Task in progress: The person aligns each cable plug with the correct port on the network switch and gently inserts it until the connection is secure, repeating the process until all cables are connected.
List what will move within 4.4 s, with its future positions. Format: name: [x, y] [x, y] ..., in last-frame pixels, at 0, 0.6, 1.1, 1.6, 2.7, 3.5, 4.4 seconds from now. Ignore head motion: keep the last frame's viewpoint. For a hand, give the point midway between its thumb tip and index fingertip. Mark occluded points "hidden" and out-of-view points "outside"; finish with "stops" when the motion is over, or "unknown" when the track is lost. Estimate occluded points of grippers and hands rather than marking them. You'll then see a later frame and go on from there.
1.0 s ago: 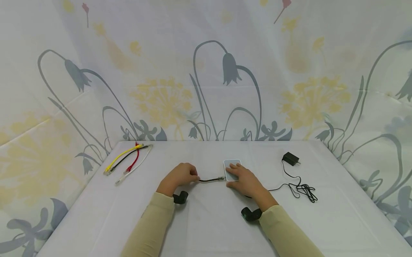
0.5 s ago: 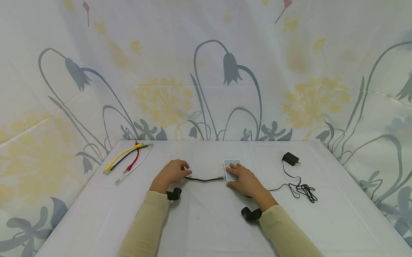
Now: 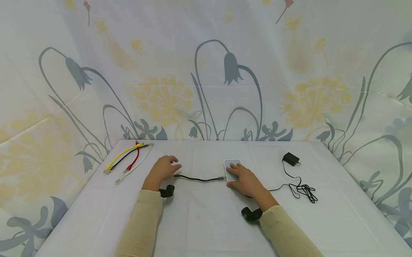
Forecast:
white network cable: [137, 166] [137, 166] [137, 166] [129, 173] [141, 176] [140, 178] [149, 175]
left hand: [182, 163] [168, 158] [158, 157] [154, 158] [157, 166] [166, 164] [174, 160]

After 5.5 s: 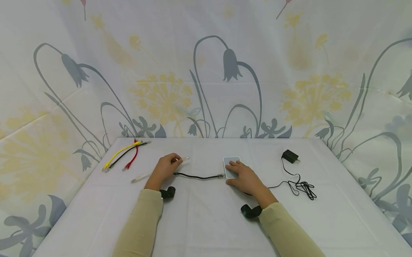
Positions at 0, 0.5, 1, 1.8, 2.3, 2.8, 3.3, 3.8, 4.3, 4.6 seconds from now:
white network cable: [160, 169] [166, 169] [172, 169] [179, 171] [184, 171] [187, 170] [190, 171] [192, 171] stops
left hand: [184, 159] [191, 162] [197, 164] [204, 168] [209, 169] [212, 169] [215, 169] [217, 171] stops

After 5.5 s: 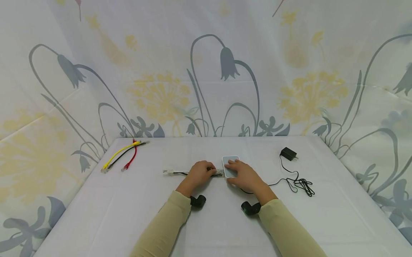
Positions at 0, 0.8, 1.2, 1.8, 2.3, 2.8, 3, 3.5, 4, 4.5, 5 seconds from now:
left hand: [218, 171] [217, 171] [217, 171] [218, 171] [218, 171] [218, 171] [218, 171] [218, 171] [217, 171] [215, 170] [209, 165]

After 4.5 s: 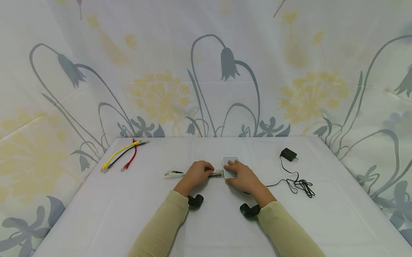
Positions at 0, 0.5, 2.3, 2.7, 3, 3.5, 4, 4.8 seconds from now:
left hand: [215, 171] [209, 166] [166, 156] [155, 155] [142, 154] [135, 160] [135, 165] [138, 164]

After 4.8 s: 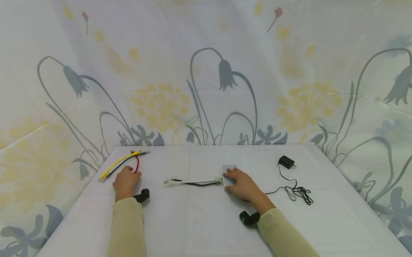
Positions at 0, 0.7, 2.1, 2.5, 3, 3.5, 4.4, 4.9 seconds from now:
red network cable: [137, 166] [137, 163] [156, 165] [158, 161] [143, 152] [153, 155] [174, 162] [182, 166]
black network cable: [122, 163] [121, 161] [128, 168] [129, 168] [123, 165] [129, 165] stops
left hand: [138, 171] [148, 165] [166, 165] [168, 160] [155, 146] [166, 151] [187, 160] [196, 165]

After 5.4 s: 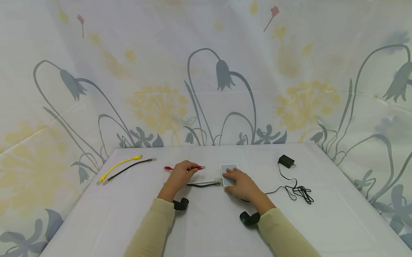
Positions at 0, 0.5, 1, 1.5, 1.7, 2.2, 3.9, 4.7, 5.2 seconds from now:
red network cable: [185, 168] [189, 171] [192, 173] [195, 173] [196, 173] [196, 174] stops
left hand: [201, 168] [204, 170] [209, 173] [211, 173] [212, 173] [213, 175] [217, 176] stops

